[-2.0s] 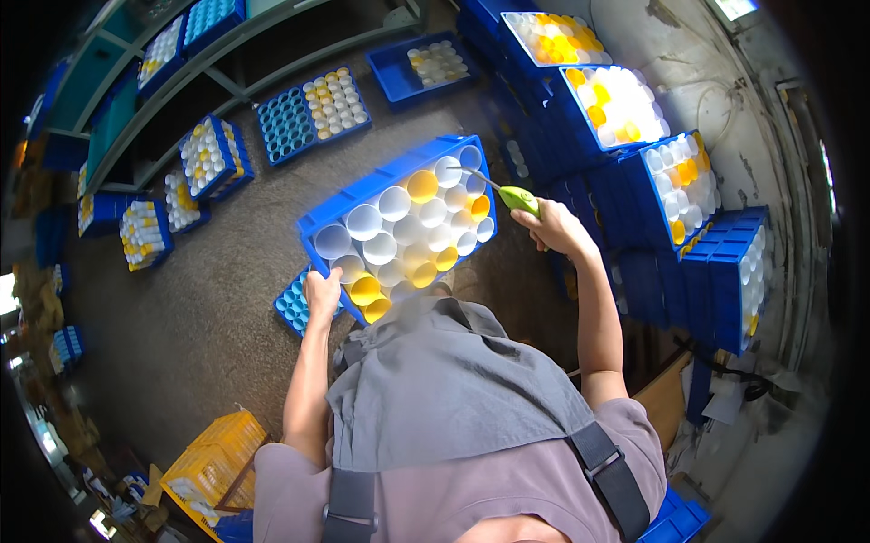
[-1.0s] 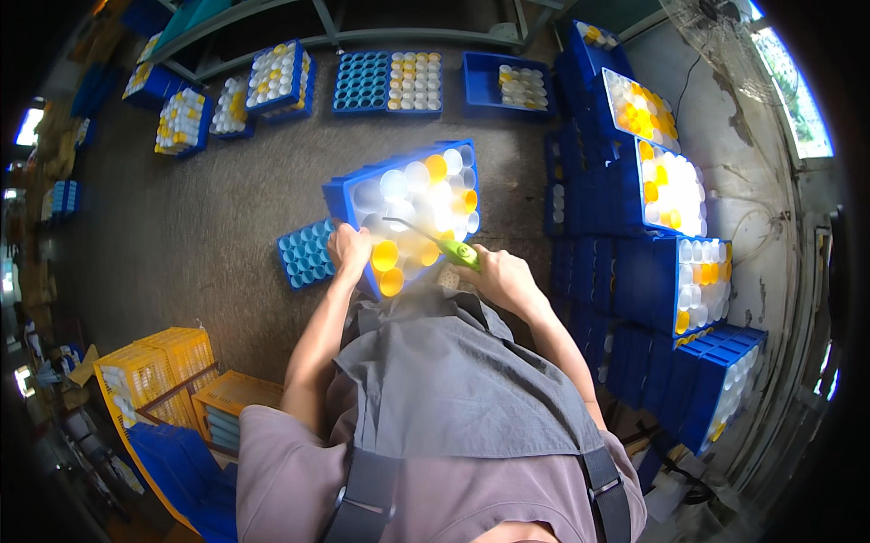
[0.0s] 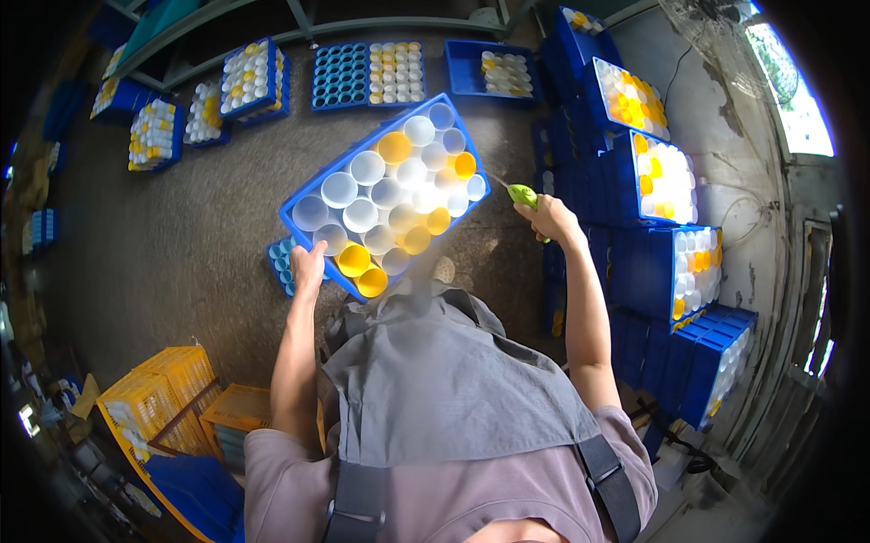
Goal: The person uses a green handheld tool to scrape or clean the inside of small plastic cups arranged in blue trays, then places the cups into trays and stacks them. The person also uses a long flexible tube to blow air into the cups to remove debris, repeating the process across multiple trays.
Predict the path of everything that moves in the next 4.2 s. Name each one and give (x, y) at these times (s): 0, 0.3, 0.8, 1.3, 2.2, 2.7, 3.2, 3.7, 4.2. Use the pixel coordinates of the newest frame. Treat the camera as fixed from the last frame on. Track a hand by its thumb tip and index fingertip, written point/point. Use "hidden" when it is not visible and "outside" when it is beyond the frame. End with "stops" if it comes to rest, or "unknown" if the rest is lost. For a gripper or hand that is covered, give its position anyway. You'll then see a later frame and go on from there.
green air blow gun with hose: (523, 197) (517, 221) (474, 216) (457, 235) (318, 66) (260, 52) (245, 76) (256, 78) (359, 109)
blue tray of white and yellow cups: (387, 198) (389, 188) (379, 176) (370, 159) (230, 125) (157, 133) (161, 42) outside outside
left hand: (323, 241)/(316, 255) (320, 230)/(314, 246) (317, 211)/(310, 224) (310, 192)/(306, 205) (212, 182)/(217, 197) (159, 211)/(162, 215) (147, 73)/(152, 79) (224, 93)/(225, 96) (226, 136)/(220, 143)
right hand: (515, 204)/(532, 219) (511, 231)/(531, 250) (470, 230)/(491, 233) (450, 248)/(475, 251) (313, 72)/(333, 62) (257, 55)/(271, 46) (233, 83)/(250, 83) (244, 84)/(257, 88) (342, 114)/(373, 108)

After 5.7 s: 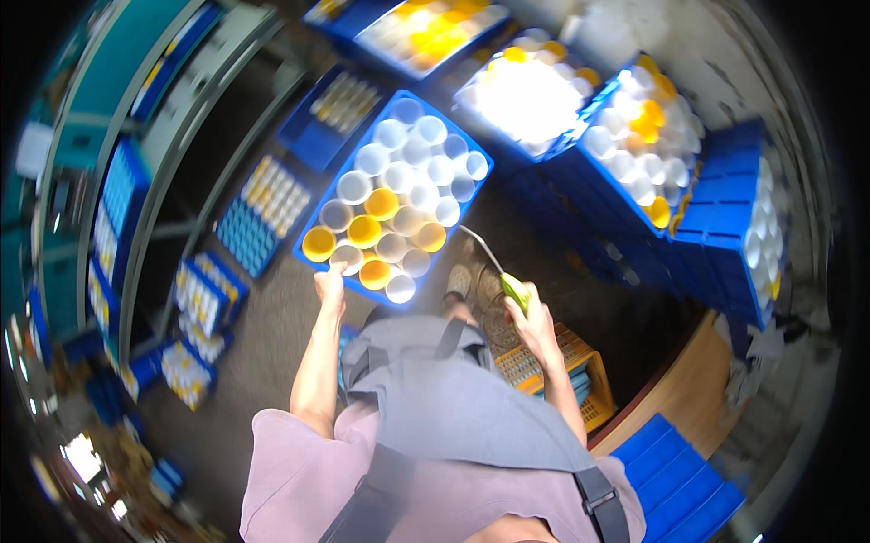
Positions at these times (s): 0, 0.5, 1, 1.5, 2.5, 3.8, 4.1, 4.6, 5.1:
green air blow gun with hose: (514, 291) (409, 332) (443, 285) (445, 308) (402, 391) (433, 283) (456, 286) (447, 302) (429, 356)
blue tray of white and yellow cups: (394, 200) (353, 323) (346, 346) (374, 357) (388, 376) (354, 368) (349, 367) (344, 361) (341, 369)
left hand: (343, 261)/(344, 265) (340, 344)/(337, 354) (329, 364)/(330, 371) (350, 372)/(348, 378) (360, 376)/(358, 377) (347, 402)/(355, 410) stops
right hand: (508, 301)/(516, 291) (418, 343)/(426, 327) (438, 295)/(458, 282) (444, 321)/(462, 300) (416, 399)/(421, 384) (434, 296)/(451, 275) (458, 299)/(474, 277) (448, 316)/(461, 292) (436, 366)/(440, 343)

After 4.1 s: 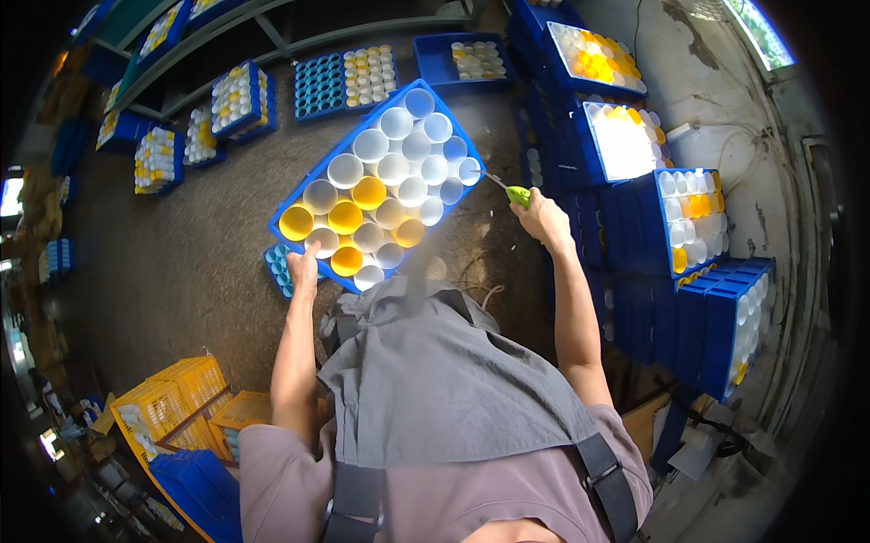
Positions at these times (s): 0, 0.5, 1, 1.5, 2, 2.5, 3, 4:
green air blow gun with hose: (518, 195) (505, 200) (451, 234) (405, 233) (287, 153) (255, 68) (223, 62) (184, 74)
blue tray of white and yellow cups: (379, 187) (370, 187) (360, 193) (338, 187) (285, 171) (221, 169) (151, 156) (131, 57)
left hand: (317, 239)/(316, 256) (311, 244)/(312, 258) (311, 243)/(308, 256) (301, 222)/(298, 238) (265, 208)/(266, 221) (211, 222)/(215, 234) (162, 215)/(167, 223) (131, 88)/(140, 86)
right hand: (514, 204)/(533, 202) (500, 209)/(519, 202) (456, 245)/(473, 229) (423, 250)/(440, 237) (325, 179)/(340, 159) (279, 78)/(289, 63) (243, 75)/(253, 66) (188, 85)/(202, 78)

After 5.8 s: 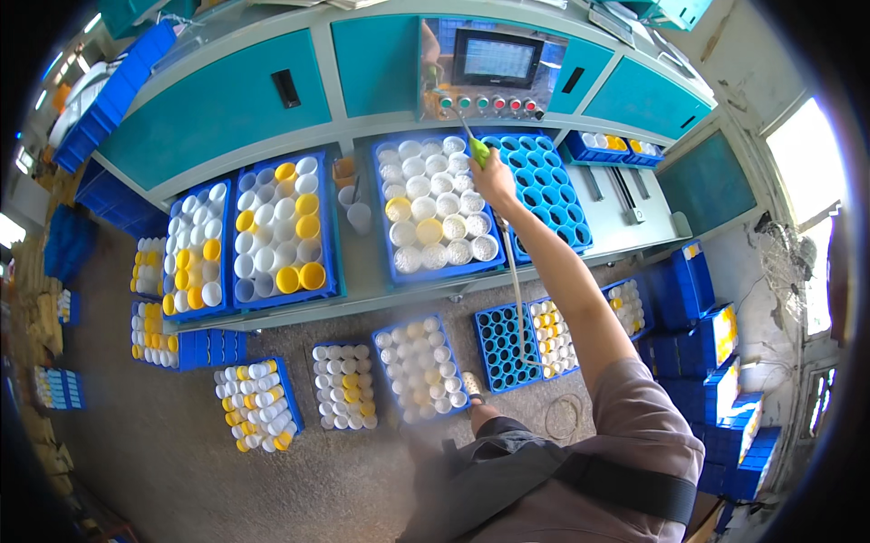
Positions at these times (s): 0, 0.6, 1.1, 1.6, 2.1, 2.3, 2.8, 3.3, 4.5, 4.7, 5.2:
green air blow gun with hose: (480, 152) (546, 353) (657, 440) (684, 433) (743, 455) (743, 455) (743, 455) (743, 455) hidden hidden hidden
left hand: (379, 467)/(381, 470) (409, 491)/(403, 493) (409, 443)/(405, 444) (485, 466)/(479, 472) (529, 455)/(520, 456) (532, 442)/(525, 444) (459, 409)/(452, 408) (413, 309)/(385, 303) (429, 257)/(412, 228) (431, 255)/(412, 228) (432, 266)/(412, 236)
right hand: (470, 162)/(490, 160) (532, 367)/(538, 371) (632, 448)/(644, 434) (675, 456)/(669, 457) (698, 441)/(694, 444) (614, 457)/(612, 458) (569, 447)/(569, 448) (493, 255)/(489, 251) (428, 157)/(425, 154) (469, 204)/(471, 205) (467, 200)/(465, 199)

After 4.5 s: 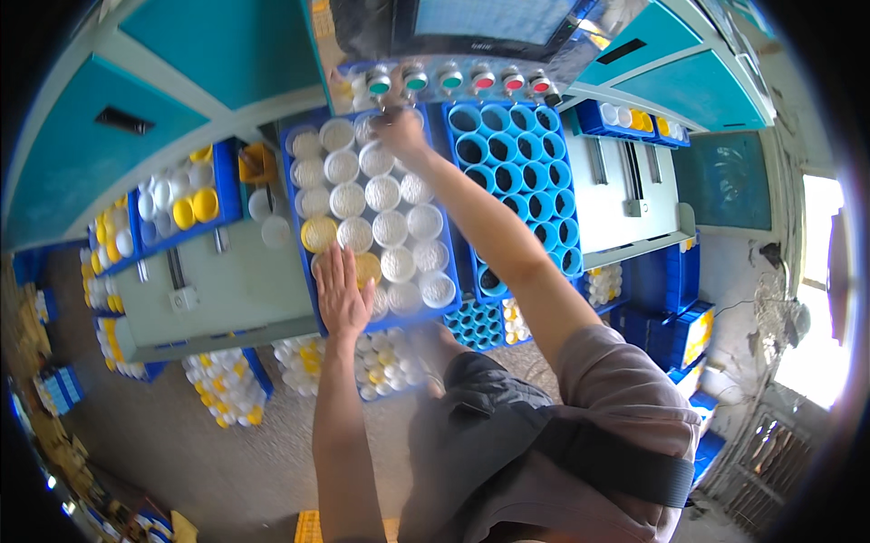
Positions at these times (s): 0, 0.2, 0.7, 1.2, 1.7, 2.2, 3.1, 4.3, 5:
bunch of white and yellow cups: (381, 261) (381, 261) (381, 261) (381, 261) (374, 252) (396, 337) (384, 380) hidden (372, 388)
bunch of white cups: (356, 156) (356, 156) (356, 156) (356, 156) (356, 156) (356, 156) hidden (368, 156) (451, 338)
left hand: (370, 280)/(346, 247) (373, 277)/(347, 245) (376, 289)/(348, 256) (364, 288)/(349, 245) (376, 250)/(371, 237) (417, 329)/(408, 313) (377, 391)/(373, 374) (337, 164)/(341, 134) (427, 387)/(417, 371)
right hand: (373, 127)/(371, 119) (427, 206)/(430, 206) (424, 205)/(422, 199) (419, 207)/(409, 177) (420, 265)/(404, 227) (466, 327)/(454, 298) (415, 385)/(406, 365) (387, 175)/(381, 130) (483, 387)/(474, 354)

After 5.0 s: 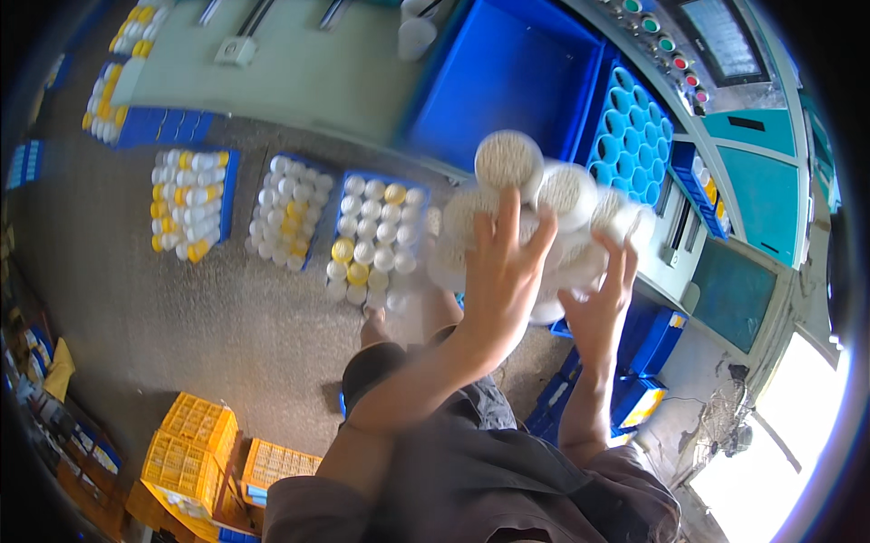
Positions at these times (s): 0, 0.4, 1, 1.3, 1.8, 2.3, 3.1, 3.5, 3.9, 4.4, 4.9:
bunch of white cups: (541, 228) (422, 261) (381, 212) stops
blue plastic tray: (506, 88) (506, 88) (506, 88) (506, 88) (499, 106) (470, 387) outside outside outside hidden hidden
left hand: (524, 249)/(541, 215) (412, 264)/(416, 245) (356, 219)/(364, 193) (422, 238)/(410, 209) (449, 154)/(448, 156) (387, 421)/(380, 391) outside (360, 494)/(366, 489) (402, 337)/(394, 335) (302, 325)/(295, 324) (434, 321)/(423, 303)
right hand: (565, 289)/(596, 235) (437, 285)/(448, 251) (394, 236)/(402, 203) (421, 251)/(427, 228) (481, 361)/(489, 357) (432, 428)/(426, 406) outside outside (309, 517)/(307, 514) (418, 462)/(416, 457) (525, 378)/(526, 375)

